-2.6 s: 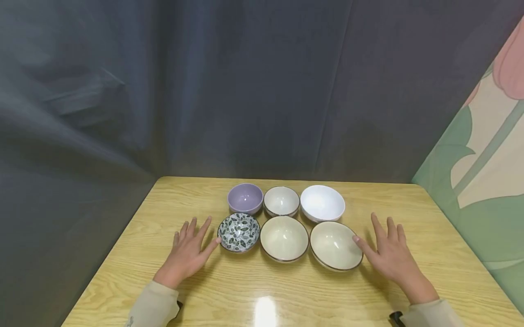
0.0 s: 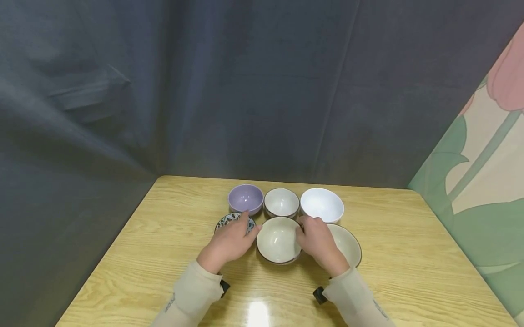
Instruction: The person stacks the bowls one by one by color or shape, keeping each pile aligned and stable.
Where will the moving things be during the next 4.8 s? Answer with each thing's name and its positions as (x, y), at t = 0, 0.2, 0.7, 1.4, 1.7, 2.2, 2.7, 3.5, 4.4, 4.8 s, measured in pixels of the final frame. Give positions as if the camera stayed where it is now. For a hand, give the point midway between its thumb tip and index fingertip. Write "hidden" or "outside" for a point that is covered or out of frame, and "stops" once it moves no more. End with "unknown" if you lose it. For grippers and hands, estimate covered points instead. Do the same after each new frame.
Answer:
large cream bowl with brown rim: (279, 241) (279, 241) (279, 238) (283, 237) (284, 237) (287, 236) (294, 235) (302, 236) (311, 236) (314, 234)
left hand: (259, 218) (262, 218) (260, 230) (262, 230) (264, 230) (268, 230) (273, 233) (280, 234) (283, 227) (291, 229)
right hand: (305, 229) (304, 229) (307, 230) (310, 228) (311, 227) (314, 225) (319, 224) (328, 226) (337, 225) (340, 225)

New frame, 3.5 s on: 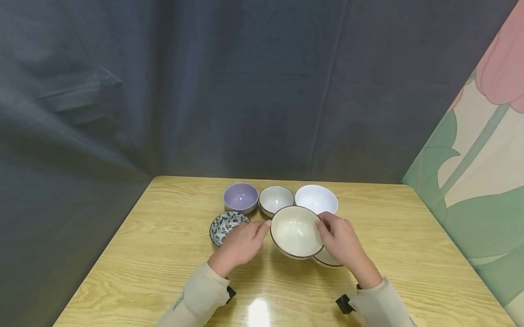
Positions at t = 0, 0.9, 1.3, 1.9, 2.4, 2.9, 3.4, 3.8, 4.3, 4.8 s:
large cream bowl with brown rim: (296, 233) (305, 232) (308, 230) (314, 228) (320, 229) (323, 231) (324, 232) (325, 233) (325, 234) (321, 236)
large cream bowl with brown rim: (331, 247) (331, 247) (331, 247) (331, 247) (331, 247) (331, 247) (331, 247) (331, 247) (331, 247) (319, 261)
left hand: (275, 231) (278, 224) (285, 226) (294, 229) (300, 233) (302, 232) (308, 234) (310, 238) (312, 239) (307, 237)
right hand: (322, 222) (330, 221) (334, 221) (340, 220) (346, 221) (350, 223) (350, 225) (351, 225) (350, 226) (347, 227)

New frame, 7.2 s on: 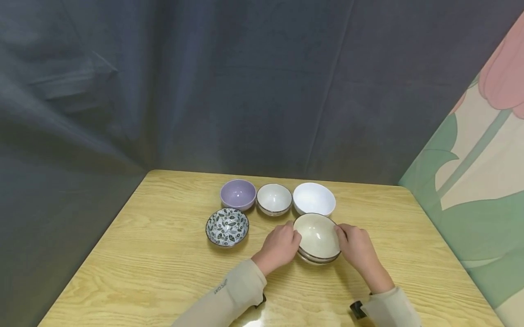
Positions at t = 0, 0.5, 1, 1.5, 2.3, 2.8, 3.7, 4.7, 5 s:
right hand: (341, 229) (341, 230) (342, 229) (343, 226) (347, 218) (343, 203) (337, 201) (341, 202) (345, 200)

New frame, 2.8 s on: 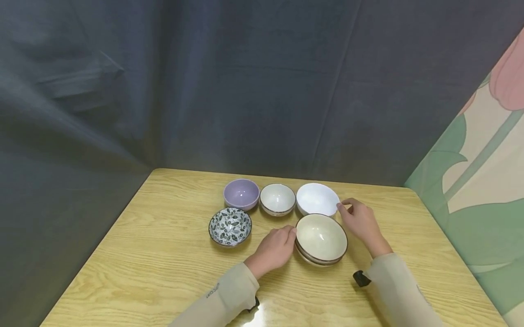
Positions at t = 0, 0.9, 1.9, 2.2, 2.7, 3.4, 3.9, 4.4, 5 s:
plain white bowl: (318, 200) (318, 200) (320, 200) (323, 199) (329, 197) (332, 197) (335, 195) (337, 196) (340, 199)
right hand: (347, 204) (341, 202) (345, 203) (348, 202) (354, 201) (359, 199) (362, 198) (365, 198) (369, 202)

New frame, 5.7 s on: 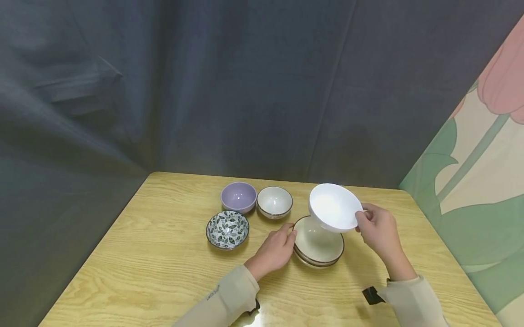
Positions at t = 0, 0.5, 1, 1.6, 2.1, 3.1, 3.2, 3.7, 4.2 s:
plain white bowl: (336, 207) (334, 211) (333, 219) (327, 225) (324, 227) (319, 232) stops
right hand: (366, 210) (364, 213) (362, 219) (355, 223) (351, 225) (347, 228) stops

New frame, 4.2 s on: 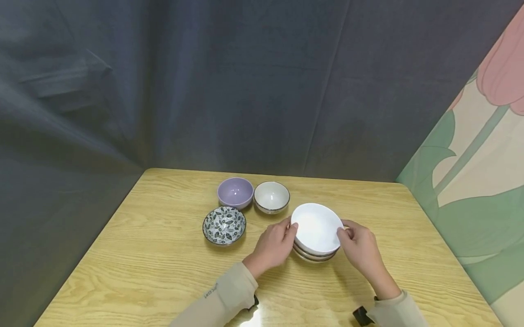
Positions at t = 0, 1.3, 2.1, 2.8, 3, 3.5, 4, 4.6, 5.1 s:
left hand: (300, 219) (308, 233) (299, 218) (300, 221) stops

